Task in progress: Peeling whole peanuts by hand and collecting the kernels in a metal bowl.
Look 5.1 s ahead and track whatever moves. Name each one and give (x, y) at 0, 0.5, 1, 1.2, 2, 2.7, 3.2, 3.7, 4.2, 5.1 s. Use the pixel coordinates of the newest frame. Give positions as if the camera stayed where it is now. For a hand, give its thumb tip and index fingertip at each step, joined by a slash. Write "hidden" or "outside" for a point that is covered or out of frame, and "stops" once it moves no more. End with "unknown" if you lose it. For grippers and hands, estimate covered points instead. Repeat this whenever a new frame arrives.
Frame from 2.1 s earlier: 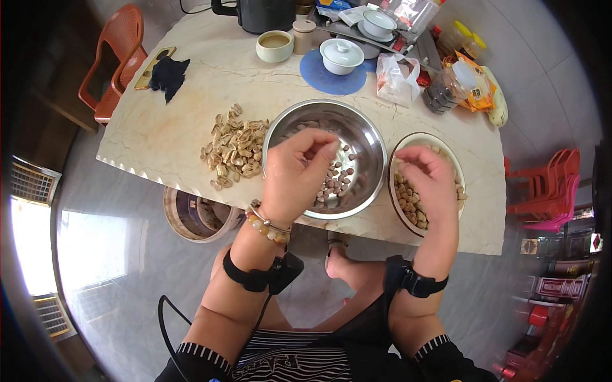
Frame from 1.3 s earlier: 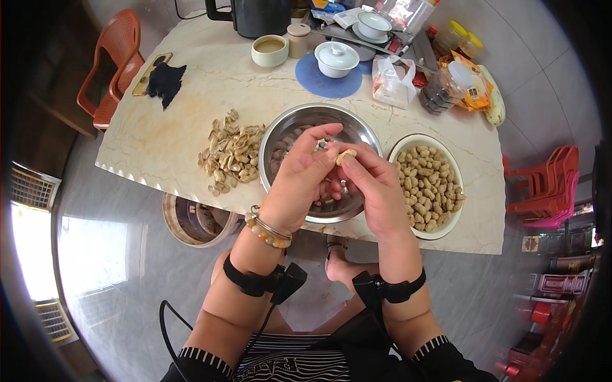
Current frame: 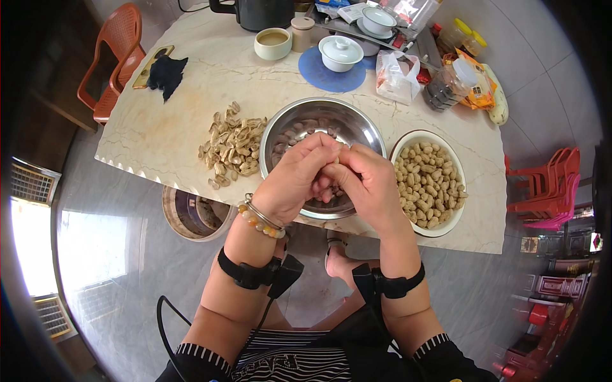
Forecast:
peanut in shell: (338, 159) (337, 155) (338, 156) (346, 147) (345, 137) (336, 140) (331, 136) (337, 134) (334, 135) (327, 137)
left hand: (335, 146)/(339, 155) (335, 143)/(341, 153) (336, 145)/(340, 154) (339, 137)/(349, 149) (331, 131)/(349, 150) (323, 136)/(343, 149) (318, 135)/(335, 150) (330, 138)/(347, 153) (327, 139)/(338, 157) (313, 133)/(329, 155)
right hand: (329, 169)/(330, 165) (330, 163)/(325, 168) (333, 163)/(322, 165) (343, 154)/(329, 156) (342, 142)/(331, 138) (334, 146)/(330, 137) (333, 142)/(329, 134) (343, 138)/(344, 137) (341, 139)/(342, 151) (330, 140)/(335, 149)

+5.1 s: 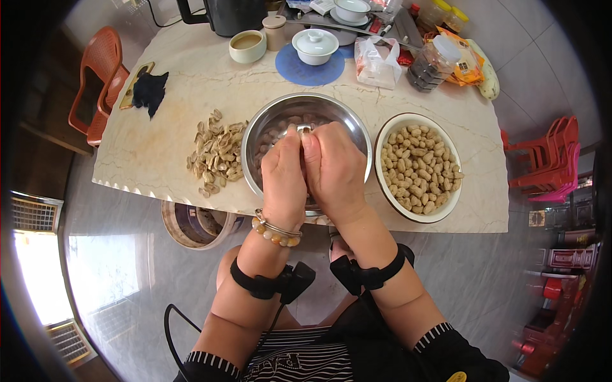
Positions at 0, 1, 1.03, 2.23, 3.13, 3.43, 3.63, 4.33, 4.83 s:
peanut in shell: (305, 133) (306, 134) (307, 134) (284, 122) (305, 128) (301, 130) (295, 131) hidden hidden
left hand: (291, 130)/(309, 151) (283, 120)/(304, 147) (284, 120)/(305, 147) (265, 117)/(295, 133) (292, 123)/(313, 138) (288, 121)/(307, 136) (278, 118)/(299, 134) (216, 124)/(208, 140) (227, 118)/(226, 133)
right hand: (307, 135)/(314, 144) (313, 145)/(316, 130) (314, 145)/(317, 130) (319, 142)/(315, 131) (307, 147)/(311, 137) (303, 149)/(311, 136) (304, 151)/(315, 140) (395, 150)/(401, 144) (410, 159)/(413, 156)

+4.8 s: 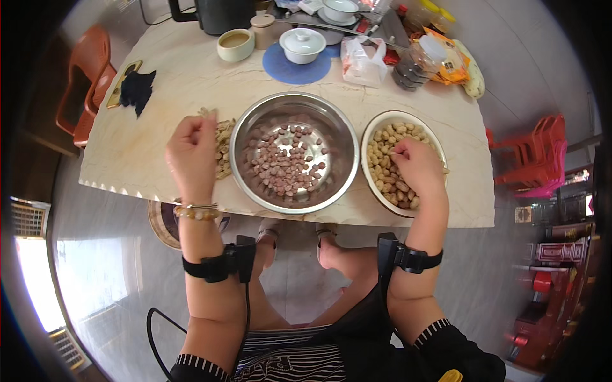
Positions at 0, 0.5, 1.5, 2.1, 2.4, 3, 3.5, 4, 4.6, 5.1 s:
peanut in shell: hidden (325, 141) (316, 146) (317, 147) (307, 151) (303, 152) (300, 144) (300, 132) (298, 126) (296, 127)
left hand: (216, 115)/(214, 130) (308, 134)/(324, 153) (320, 157)/(324, 131) (320, 153)/(325, 128) (305, 144)/(316, 134) (293, 133)/(311, 135) (286, 126)/(304, 115) (282, 128)/(290, 111) (280, 131)/(283, 131) (283, 129)/(285, 132)
right hand: (396, 156)/(399, 154) (330, 142)/(325, 131) (310, 151)/(308, 145) (312, 151)/(314, 145) (303, 156)/(305, 148) (298, 160)/(293, 147) (312, 144)/(293, 138) (310, 141)/(312, 115) (301, 144)/(305, 134) (301, 143)/(307, 133)

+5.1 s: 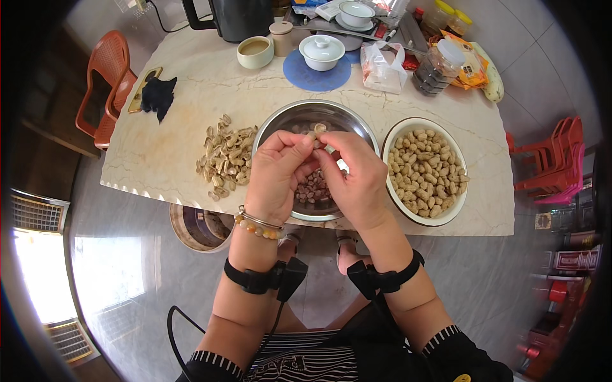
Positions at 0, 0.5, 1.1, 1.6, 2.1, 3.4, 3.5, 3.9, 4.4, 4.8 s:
peanut in shell: (317, 135) (245, 117) hidden hidden hidden hidden hidden hidden hidden hidden
peanut in shell: hidden hidden hidden (389, 149) (330, 151) (336, 153) (335, 154) (322, 156) (321, 145) (320, 144)
left hand: (304, 137)/(306, 140) (241, 124)/(240, 121) (246, 129)/(241, 131) (329, 148)/(330, 142) (318, 139)/(330, 141) (320, 144)/(332, 159) (324, 146)/(335, 167) (311, 138)/(324, 163) (310, 132)/(321, 156) (310, 133)/(318, 152)
right hand: (322, 151)/(327, 141) (327, 162)/(332, 146) (400, 170)/(402, 164) (389, 155)/(392, 147) (334, 163)/(338, 155) (332, 161)/(338, 169) (331, 161)/(338, 173) (319, 163)/(323, 168) (321, 157)/(322, 149) (316, 156)/(319, 145)

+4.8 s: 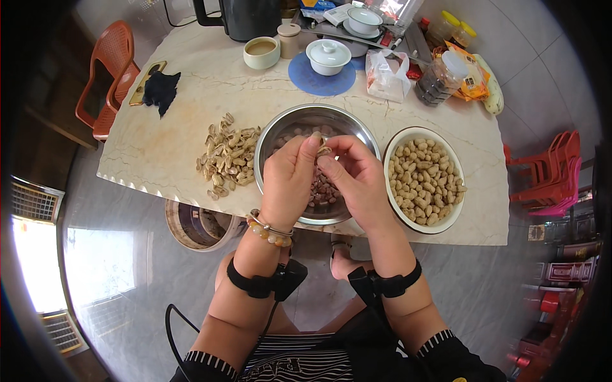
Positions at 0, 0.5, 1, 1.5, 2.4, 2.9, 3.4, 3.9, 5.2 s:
peanut in shell: hidden hidden hidden hidden (339, 154) (336, 158) (331, 160) (327, 160) (326, 151)
left hand: (314, 138)/(320, 157) (304, 132)/(305, 154) (222, 133)/(215, 159) (269, 129)/(261, 144) (331, 151)/(335, 160) (340, 162)/(343, 144) (326, 151)/(338, 147) (317, 148)/(334, 146) (319, 143)/(318, 161)
right hand: (320, 161)/(323, 150) (320, 160)/(321, 157) (374, 159)/(375, 152) (394, 177)/(395, 170) (337, 161)/(328, 144) (335, 162)/(330, 158) (330, 166)/(328, 157) (326, 170)/(320, 159) (327, 164)/(332, 147)

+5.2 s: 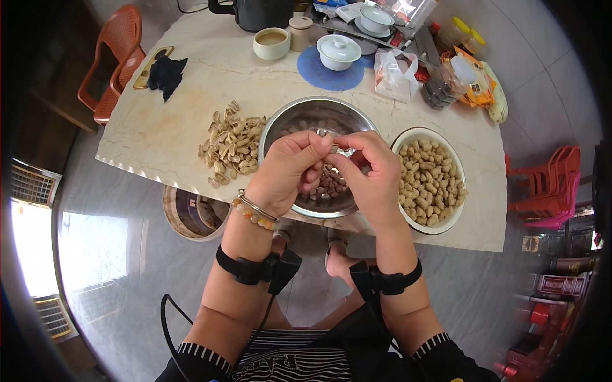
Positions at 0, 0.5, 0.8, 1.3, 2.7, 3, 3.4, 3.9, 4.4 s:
peanut in shell: hidden hidden hidden hidden hidden hidden (396, 156) (365, 165) (352, 160)
left hand: (326, 136)/(324, 153) (323, 138)/(319, 152) (323, 136)/(320, 151) (323, 135)/(322, 149) (241, 115)/(235, 120) (273, 116)/(266, 121) (339, 149)/(335, 150) (350, 150)/(351, 160) (345, 158)/(341, 159)
right hand: (333, 157)/(339, 141) (336, 152)/(338, 136) (338, 151)/(336, 134) (339, 148)/(336, 135) (423, 165)/(422, 162) (407, 179)/(413, 179) (393, 166)/(398, 156) (353, 171)/(368, 165) (347, 172)/(354, 160)

